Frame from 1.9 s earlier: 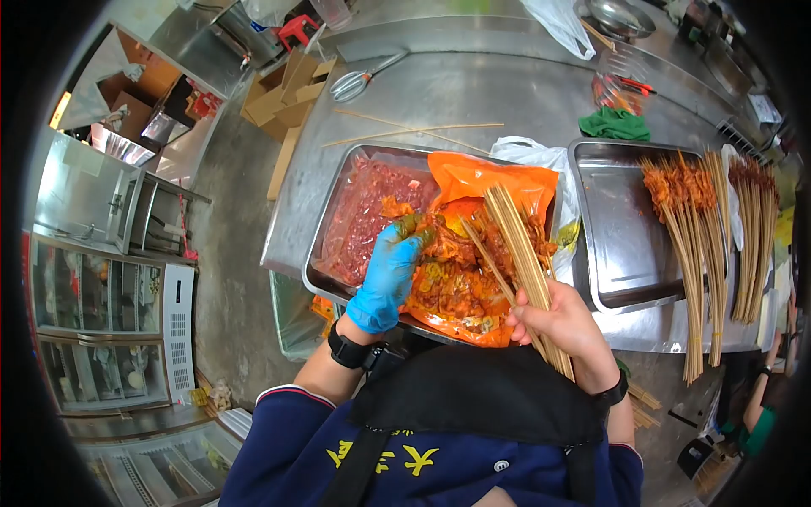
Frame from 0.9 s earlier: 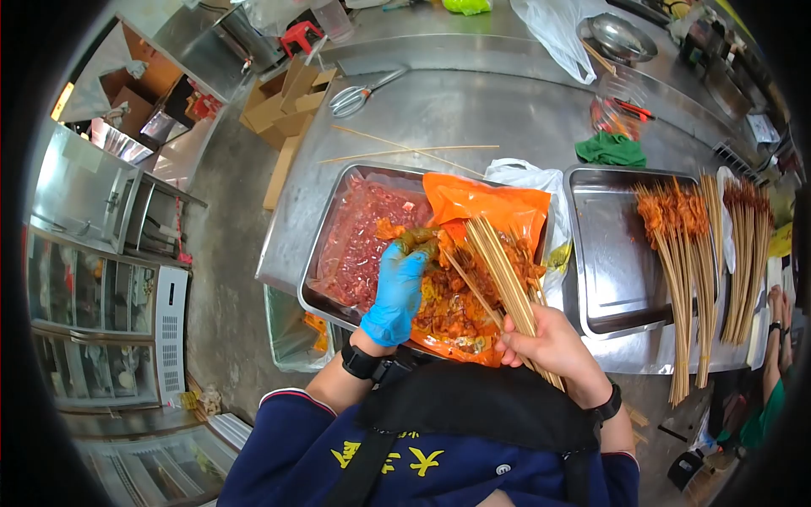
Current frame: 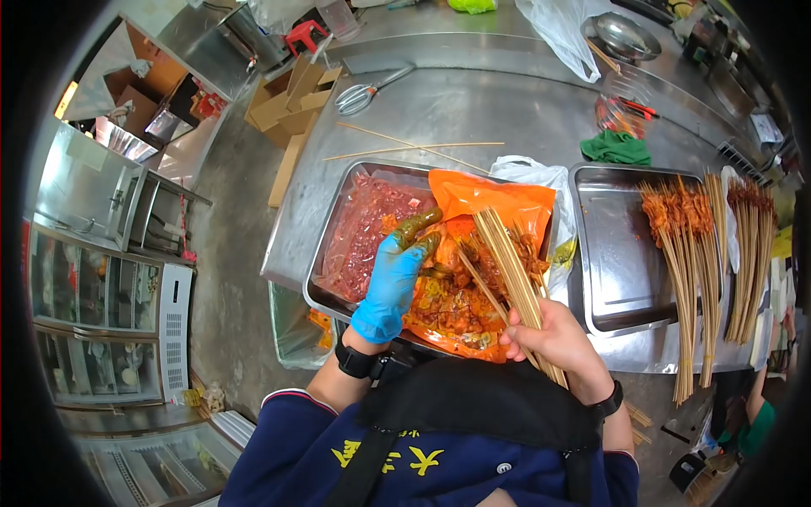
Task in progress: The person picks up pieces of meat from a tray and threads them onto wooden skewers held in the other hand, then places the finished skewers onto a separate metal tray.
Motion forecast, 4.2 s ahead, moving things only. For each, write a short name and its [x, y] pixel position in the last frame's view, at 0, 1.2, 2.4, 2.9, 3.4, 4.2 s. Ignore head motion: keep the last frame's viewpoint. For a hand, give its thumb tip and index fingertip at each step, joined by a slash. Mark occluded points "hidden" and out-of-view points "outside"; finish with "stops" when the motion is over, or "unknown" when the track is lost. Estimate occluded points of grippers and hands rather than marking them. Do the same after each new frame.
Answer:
orange marinated meat piece: [431, 234] [447, 239] [433, 229] [435, 230] [442, 234] [433, 233]
left hand: [429, 239]/[436, 216] [450, 259]/[451, 233] [427, 240]/[433, 221] [421, 243]/[435, 220] [417, 246]/[427, 229] [411, 234]/[429, 219]

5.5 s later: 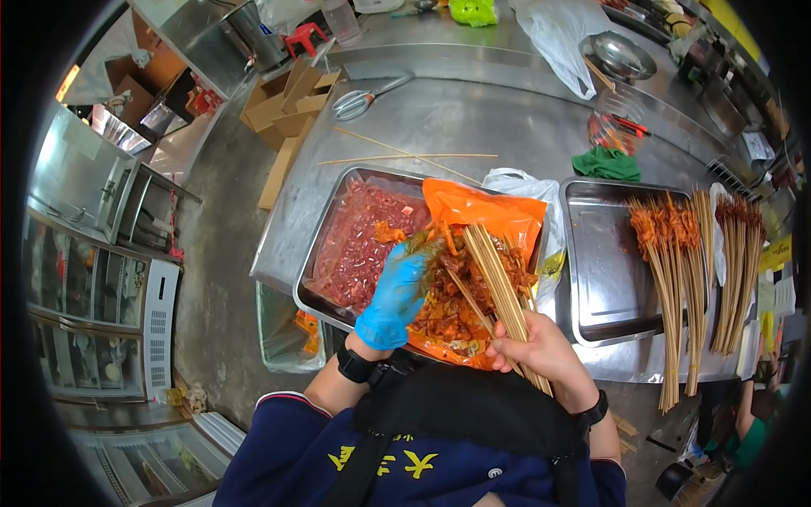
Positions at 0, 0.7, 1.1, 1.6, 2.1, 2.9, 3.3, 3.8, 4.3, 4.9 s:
orange marinated meat piece: [438, 237] [432, 234] [458, 263] [449, 258] [451, 266] [474, 277] [487, 289] [483, 281] hidden hidden
left hand: [429, 248]/[439, 229] [423, 247]/[432, 227] [452, 274]/[459, 255] [435, 243]/[447, 234] [444, 283]/[456, 249] [462, 274]/[473, 256] [474, 279]/[484, 262] [460, 258]/[464, 233] [454, 275]/[467, 266] [450, 279]/[462, 270]
right hand: [498, 344]/[497, 335] [501, 341]/[500, 332] [502, 339]/[501, 330] [503, 341]/[500, 332] [501, 343]/[499, 334] [504, 339]/[502, 328] [509, 338]/[508, 329] [506, 337]/[496, 324] [486, 339]/[483, 328] [498, 325]/[494, 323]

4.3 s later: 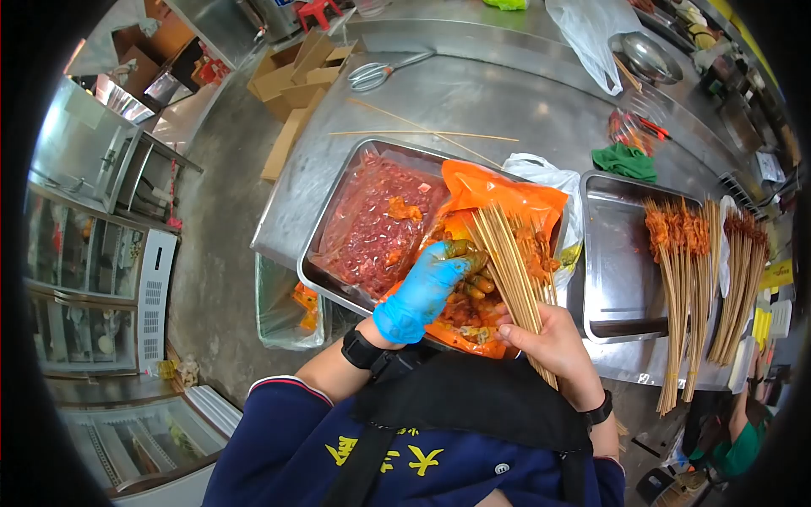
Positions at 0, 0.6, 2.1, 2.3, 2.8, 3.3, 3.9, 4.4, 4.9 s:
bundle of wooden skewers: [517, 292] [527, 291] [564, 293] [563, 293] [532, 287] [548, 305] [546, 299] [549, 292] [538, 293]
single wooden skewer: hidden [505, 304] [542, 301] [542, 299] [509, 289] [524, 312] [522, 307] [527, 303] [514, 304]
left hand: [477, 259]/[489, 251] [471, 263]/[483, 255] [451, 282]/[462, 265] [471, 298]/[484, 284] [406, 266]/[410, 256] [443, 264]/[440, 255] [422, 273]/[435, 250] [442, 245]/[443, 242] [442, 235]/[450, 222]
right hand: [505, 328]/[501, 316] [517, 315]/[512, 311] [545, 315]/[546, 308] [547, 311]/[549, 304] [515, 303]/[518, 298] [533, 332]/[533, 325] [536, 333]/[537, 327] [539, 328]/[540, 323] [528, 331]/[529, 326]

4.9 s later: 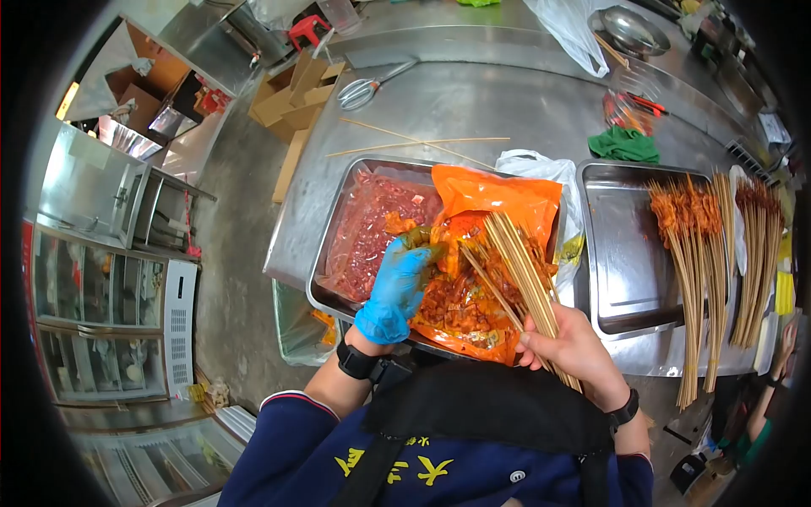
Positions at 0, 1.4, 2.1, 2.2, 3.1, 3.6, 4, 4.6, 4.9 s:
bundle of wooden skewers: [533, 297] [535, 299] [531, 300] [533, 300] [540, 320] [547, 305] [539, 298] stops
orange marinated meat piece: [444, 251] [464, 249] [451, 234] [453, 235] [465, 252] [476, 239] [478, 261] [470, 254] [473, 257]
left hand: [431, 248]/[440, 233] [451, 252]/[461, 234] [445, 232]/[459, 218] [444, 233]/[458, 218] [451, 252]/[460, 234] [452, 269]/[459, 247] [464, 255]/[478, 239] [451, 241]/[464, 226] [464, 250]/[480, 243]

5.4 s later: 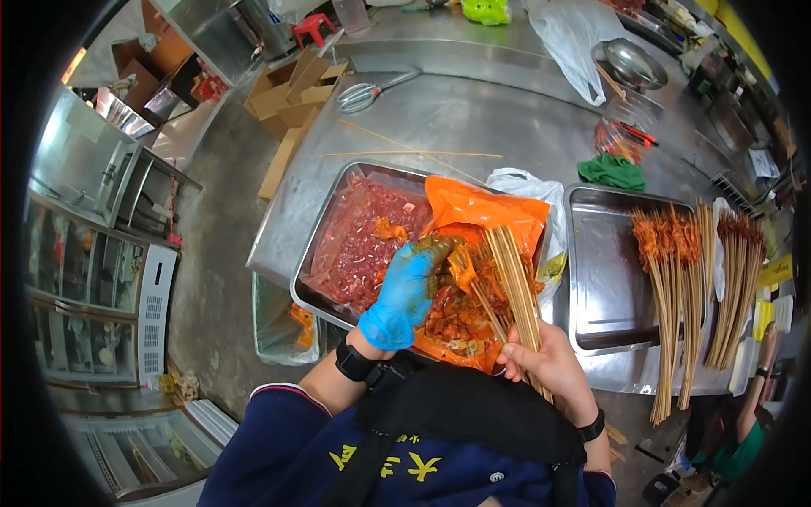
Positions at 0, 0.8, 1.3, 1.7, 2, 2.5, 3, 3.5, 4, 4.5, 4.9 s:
bundle of wooden skewers: [521, 311] [517, 314] [525, 330] [527, 329] [524, 329] [522, 328] [527, 314] stops
orange marinated meat piece: [461, 267] [458, 262] [470, 259] [476, 265] [458, 265] [461, 270] [475, 266] [470, 270] [474, 264] [476, 273] [490, 293]
left hand: [444, 248]/[458, 239] [435, 260]/[437, 254] [448, 265]/[454, 249] [464, 272]/[471, 252] [436, 246]/[458, 240] [441, 258]/[457, 250] [439, 262]/[455, 249] [456, 267]/[478, 257] [469, 286]/[485, 275] [457, 253]/[475, 244] [478, 278]/[495, 273]

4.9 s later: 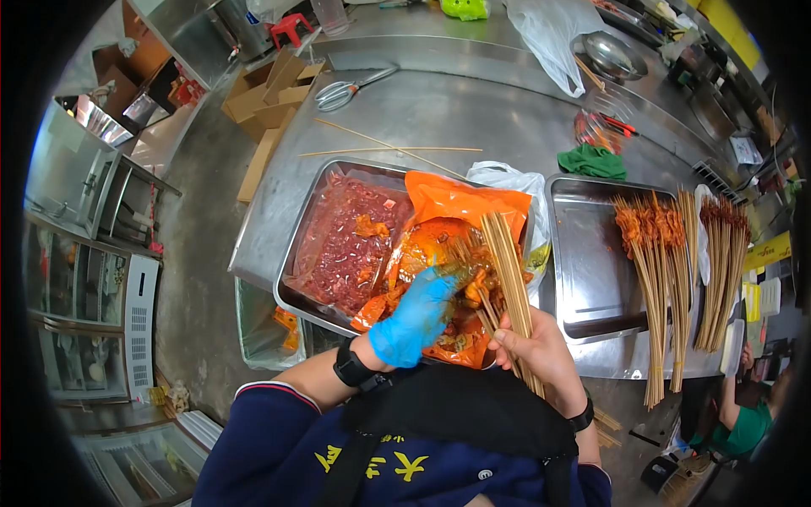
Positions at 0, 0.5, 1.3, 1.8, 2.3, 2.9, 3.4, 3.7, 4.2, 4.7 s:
bundle of wooden skewers: [516, 302] [514, 300] [506, 305] [485, 305] [496, 301] [505, 300] stops
left hand: [463, 272]/[481, 266] [463, 272]/[473, 256] [463, 258]/[470, 250] [437, 282]/[451, 271] [437, 277]/[447, 269] [406, 313]/[401, 296] [398, 271]/[402, 262] [428, 290]/[428, 277] [400, 259]/[407, 248] [420, 278]/[423, 255]
right hand: [501, 333]/[502, 328] [501, 331]/[502, 326] [500, 347]/[488, 332] [477, 345]/[473, 337] [485, 335]/[483, 324] [497, 336]/[493, 326] stops

